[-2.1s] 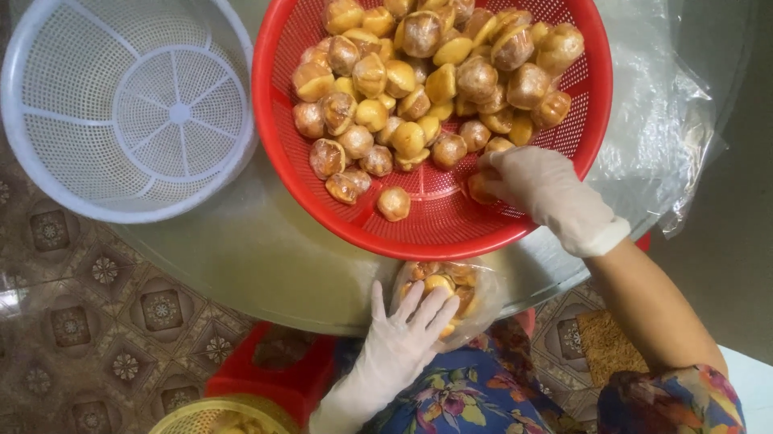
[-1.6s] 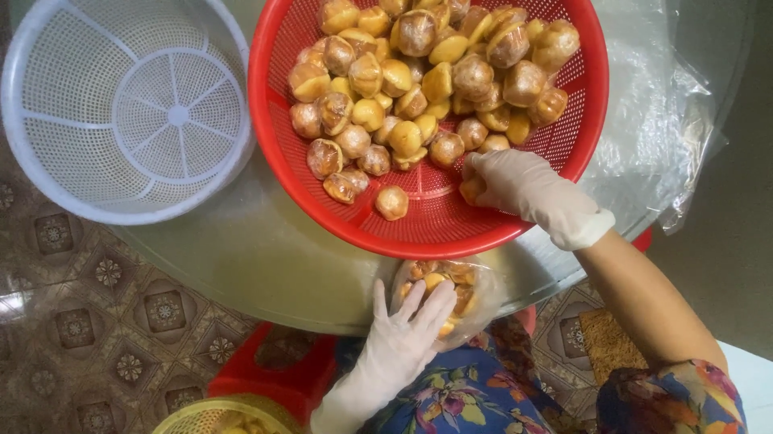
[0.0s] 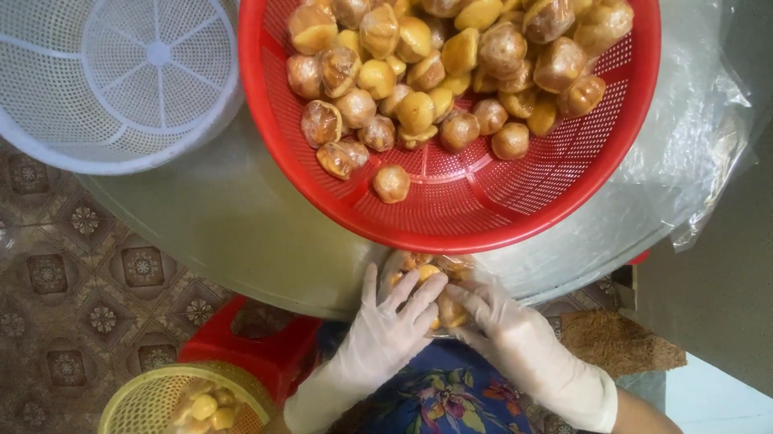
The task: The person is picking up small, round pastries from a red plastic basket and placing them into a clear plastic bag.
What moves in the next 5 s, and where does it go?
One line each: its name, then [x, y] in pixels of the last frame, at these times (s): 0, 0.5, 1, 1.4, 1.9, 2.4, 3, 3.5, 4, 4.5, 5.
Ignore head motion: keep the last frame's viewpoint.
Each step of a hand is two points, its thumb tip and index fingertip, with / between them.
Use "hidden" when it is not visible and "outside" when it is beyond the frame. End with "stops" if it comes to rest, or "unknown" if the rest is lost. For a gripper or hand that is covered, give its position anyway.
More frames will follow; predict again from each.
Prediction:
round golden pastry: [459, 130] [459, 130] [459, 130] [459, 130] [459, 130] [461, 205] [466, 350] [466, 292] [464, 299] [465, 298] [470, 293]
left hand: [435, 330]/[434, 303] [432, 334]/[442, 296] [440, 342]/[463, 306] [441, 345]/[463, 314] [449, 333]/[468, 307] [472, 127]/[481, 124] [456, 355]/[503, 331] [455, 303]/[468, 281] [460, 312]/[464, 300] [461, 305]/[469, 290] [457, 307]/[462, 283]
right hand: [449, 329]/[450, 285] [446, 324]/[456, 296] [481, 326]/[509, 273] [482, 321]/[481, 300] [477, 325]/[469, 304] [474, 328]/[468, 307] [477, 324]/[477, 305] [476, 325]/[475, 316] [476, 323]/[477, 316] [469, 328]/[477, 319] [471, 328]/[477, 319]

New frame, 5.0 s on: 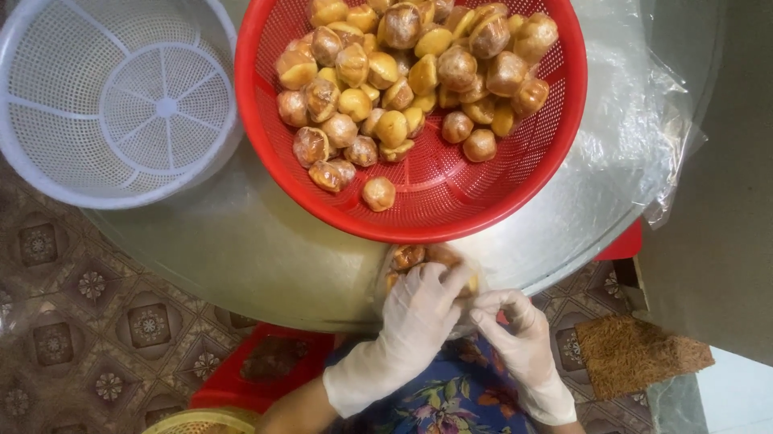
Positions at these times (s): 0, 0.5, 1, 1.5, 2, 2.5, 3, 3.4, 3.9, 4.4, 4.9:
round yellow-topped pastry: [391, 128] [391, 128] [391, 128] [391, 128] [391, 128] [391, 128] [391, 128] [389, 131] [398, 174] [431, 279] [414, 274]
left hand: [457, 298]/[458, 272] [452, 283]/[462, 278] [396, 271]/[388, 296] [381, 311]/[374, 249] [380, 291]/[389, 257] [379, 302]/[374, 252] [343, 292]/[343, 257] [348, 286]/[335, 264] [356, 283]/[350, 260] [380, 304]/[373, 246] [390, 279]/[396, 242]
right hand: [473, 314]/[478, 305] [474, 315]/[479, 303] [512, 303]/[495, 283] [463, 361]/[495, 254] [422, 335]/[451, 253] [482, 317]/[503, 246] [455, 138]/[440, 115] [386, 137]/[376, 141] [397, 198]/[364, 170] [429, 297]/[412, 259] [409, 286]/[398, 254]

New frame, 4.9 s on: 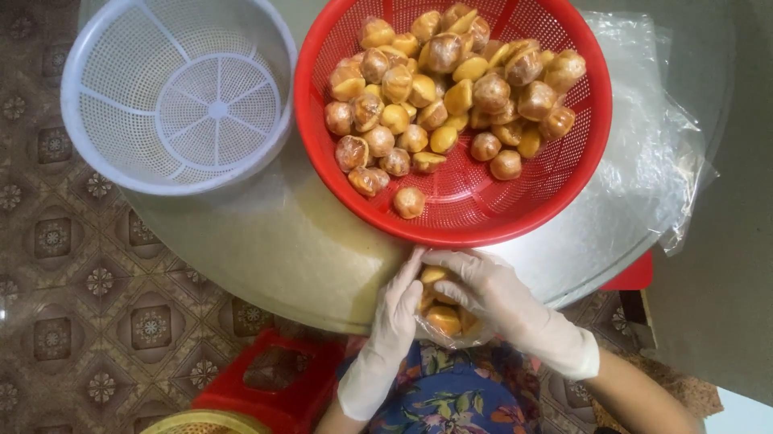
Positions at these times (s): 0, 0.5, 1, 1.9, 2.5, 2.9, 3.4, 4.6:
round golden pastry: [428, 163] [428, 163] [428, 163] [428, 163] [446, 195] [460, 219] [479, 254] hidden
left hand: [414, 281]/[421, 247] [408, 275]/[417, 246] [409, 277]/[417, 247] [443, 280]/[426, 245] [441, 279]/[427, 245] [444, 280]/[426, 245] [447, 281]/[443, 252] [444, 287]/[438, 245]
right hand: [434, 287]/[425, 256] [432, 288]/[423, 255] [427, 295]/[432, 251] [455, 267]/[442, 235] [403, 150]/[402, 166] [412, 151]/[422, 159] [477, 273]/[454, 235] [473, 276]/[442, 257]

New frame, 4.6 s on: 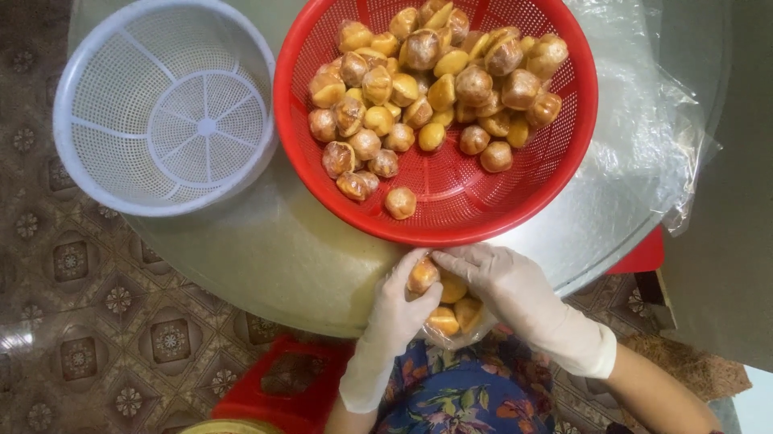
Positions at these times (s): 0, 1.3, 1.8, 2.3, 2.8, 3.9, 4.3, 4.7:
round golden pastry: [496, 157] [495, 156] [487, 181] [481, 229] [452, 293] [422, 313] [423, 313] hidden
left hand: [439, 287]/[430, 245] [424, 294]/[410, 248] [378, 294]/[376, 263] [379, 294]/[377, 272] [389, 307]/[393, 286] [404, 316]/[407, 295] [413, 310]/[415, 294] [448, 311]/[444, 302]
right hand: [468, 274]/[435, 257] [487, 161]/[478, 151] [488, 189]/[471, 183] [502, 250]/[465, 219] [457, 309]/[430, 273] [437, 330]/[439, 311] [436, 328]/[435, 306] [473, 175]/[464, 163]

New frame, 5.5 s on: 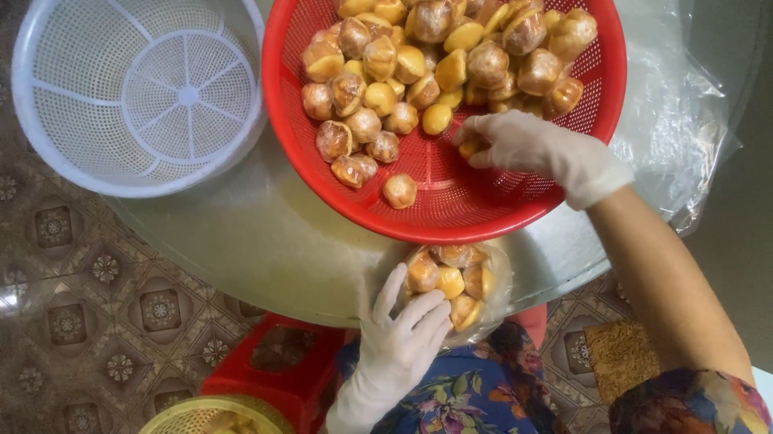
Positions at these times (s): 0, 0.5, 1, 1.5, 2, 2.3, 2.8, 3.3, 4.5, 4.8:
round golden pastry: [473, 146] [480, 257] [455, 320] [457, 324] [469, 329] stops
round golden pastry: [539, 71] [539, 71] [539, 71] [539, 71] [539, 71] [539, 71] [539, 71] [535, 76] [460, 195] [466, 189]
left hand: [447, 313]/[445, 306] [446, 319]/[442, 305] [433, 316]/[436, 298] [438, 311]/[443, 307] [434, 319]/[454, 306] [438, 325]/[460, 305] [454, 328]/[466, 309] stops
right hand: [473, 162]/[455, 145] [498, 277]/[451, 251] [458, 336]/[449, 319] [459, 341]/[448, 311] [498, 309]/[478, 326] [492, 318]/[499, 257] [541, 164]/[528, 158] [538, 103]/[541, 58] [480, 209]/[443, 198] [490, 201]/[441, 172]

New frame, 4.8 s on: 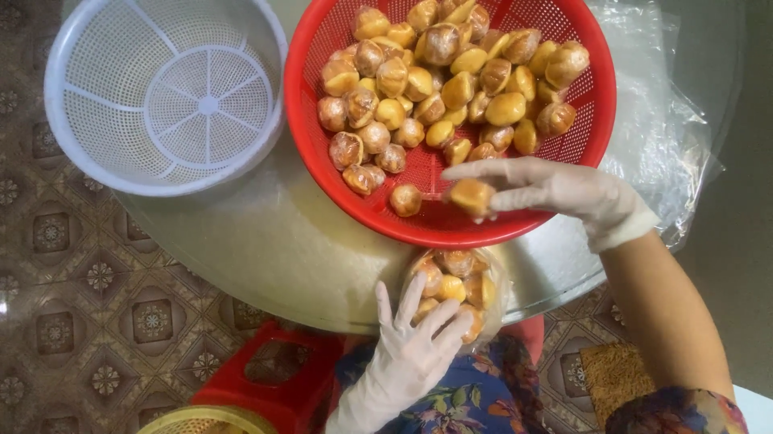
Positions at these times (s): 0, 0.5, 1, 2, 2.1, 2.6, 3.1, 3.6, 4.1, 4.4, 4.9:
round golden pastry: [470, 197] [484, 262] [461, 288] [458, 287] [456, 288] [462, 284] hidden hidden hidden hidden hidden
round golden-brown pastry: [484, 154] [484, 154] [484, 154] [484, 154] [484, 154] [484, 154] [484, 154] [482, 157] [497, 181] [495, 207] [488, 288]
left hand: [456, 330]/[464, 315] [451, 328]/[466, 316] [453, 331]/[467, 321] [458, 327]/[465, 325] [457, 322]/[462, 320] [466, 293]/[477, 287] [450, 302]/[471, 284] [468, 308]/[477, 285] [468, 300]/[478, 286] [467, 297]/[475, 288] [464, 300]/[461, 298]
right hand: [492, 207]/[446, 181] [498, 272]/[456, 239] [458, 278]/[442, 283] [454, 298]/[458, 269] [462, 297]/[466, 276] [522, 290]/[481, 285] [504, 298]/[503, 296] [494, 157]/[468, 163] [496, 180]/[490, 191] [496, 222]/[481, 222] [466, 294]/[467, 296]

